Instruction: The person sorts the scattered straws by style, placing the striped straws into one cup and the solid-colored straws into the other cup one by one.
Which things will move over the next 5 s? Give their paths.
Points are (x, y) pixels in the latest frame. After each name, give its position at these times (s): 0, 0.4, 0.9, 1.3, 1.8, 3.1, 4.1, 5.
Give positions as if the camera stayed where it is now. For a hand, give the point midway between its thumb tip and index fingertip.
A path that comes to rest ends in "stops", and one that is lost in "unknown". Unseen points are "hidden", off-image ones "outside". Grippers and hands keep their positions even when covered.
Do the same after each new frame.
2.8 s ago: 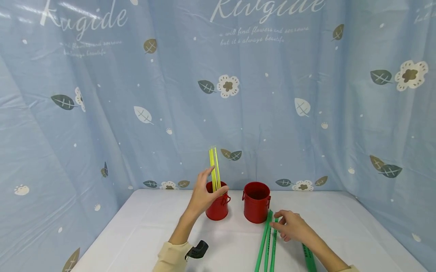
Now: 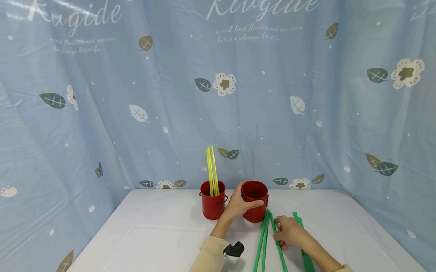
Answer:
green wrapped straw: (279, 244) (280, 244) (282, 241) (283, 238) (284, 234) (277, 213) (267, 172) (264, 169)
right hand: (274, 232) (275, 233) (277, 224) (276, 220) (278, 218) (274, 196) (268, 161) (265, 163)

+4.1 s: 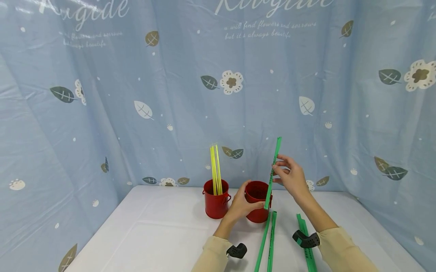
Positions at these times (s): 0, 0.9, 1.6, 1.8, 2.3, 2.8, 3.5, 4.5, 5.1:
green wrapped straw: (273, 173) (269, 169) (264, 180) (263, 181) (262, 182) stops
right hand: (275, 162) (271, 163) (264, 175) (263, 176) (262, 176) (263, 176) (268, 184) (276, 199) (274, 210)

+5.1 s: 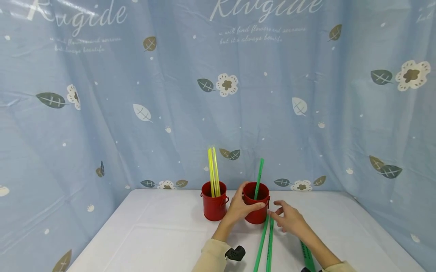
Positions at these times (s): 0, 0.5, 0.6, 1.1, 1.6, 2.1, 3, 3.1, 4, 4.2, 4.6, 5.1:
green wrapped straw: (270, 243) (270, 243) (270, 243) (270, 244) (276, 245) (278, 245) (281, 243) (281, 242) (282, 237) (282, 234) (280, 227) (278, 219)
right hand: (271, 210) (270, 222) (271, 224) (270, 227) (273, 234) (275, 232) (275, 228) (275, 227) (277, 219) (277, 214) (276, 205) (276, 201)

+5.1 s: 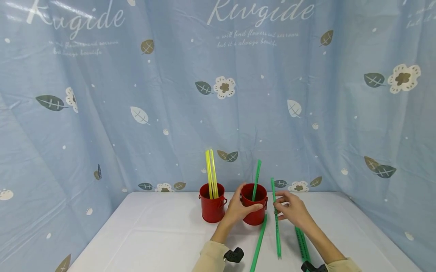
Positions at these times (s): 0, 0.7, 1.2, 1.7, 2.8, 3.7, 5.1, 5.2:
green wrapped straw: (276, 218) (273, 198) (269, 180) (266, 166) (259, 185) (257, 186) (252, 186) (252, 186)
right hand: (274, 201) (274, 185) (272, 169) (270, 158) (260, 179) (259, 181) (266, 195) (267, 196)

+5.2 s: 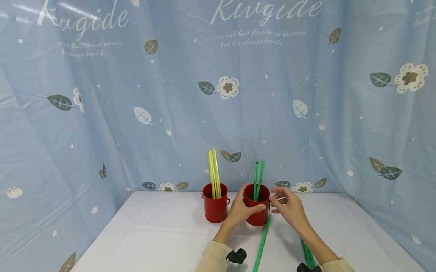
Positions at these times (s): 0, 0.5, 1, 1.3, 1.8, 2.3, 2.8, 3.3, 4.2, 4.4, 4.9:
green wrapped straw: (262, 246) (262, 246) (262, 246) (262, 246) (262, 246) (262, 246) (270, 246) (275, 247) (278, 247) (278, 245) (279, 240)
right hand: (270, 197) (269, 205) (269, 214) (268, 221) (264, 228) (265, 234) (268, 237) (271, 237) (273, 234) (273, 232) (272, 225)

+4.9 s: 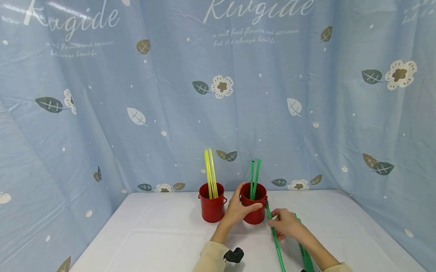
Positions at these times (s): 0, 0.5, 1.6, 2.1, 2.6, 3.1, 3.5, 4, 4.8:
green wrapped straw: (275, 237) (275, 232) (272, 200) (270, 187) (269, 175) (271, 166) (270, 167) (264, 179) (257, 185)
right hand: (269, 222) (272, 215) (272, 186) (273, 175) (271, 166) (273, 160) (271, 162) (264, 174) (262, 176)

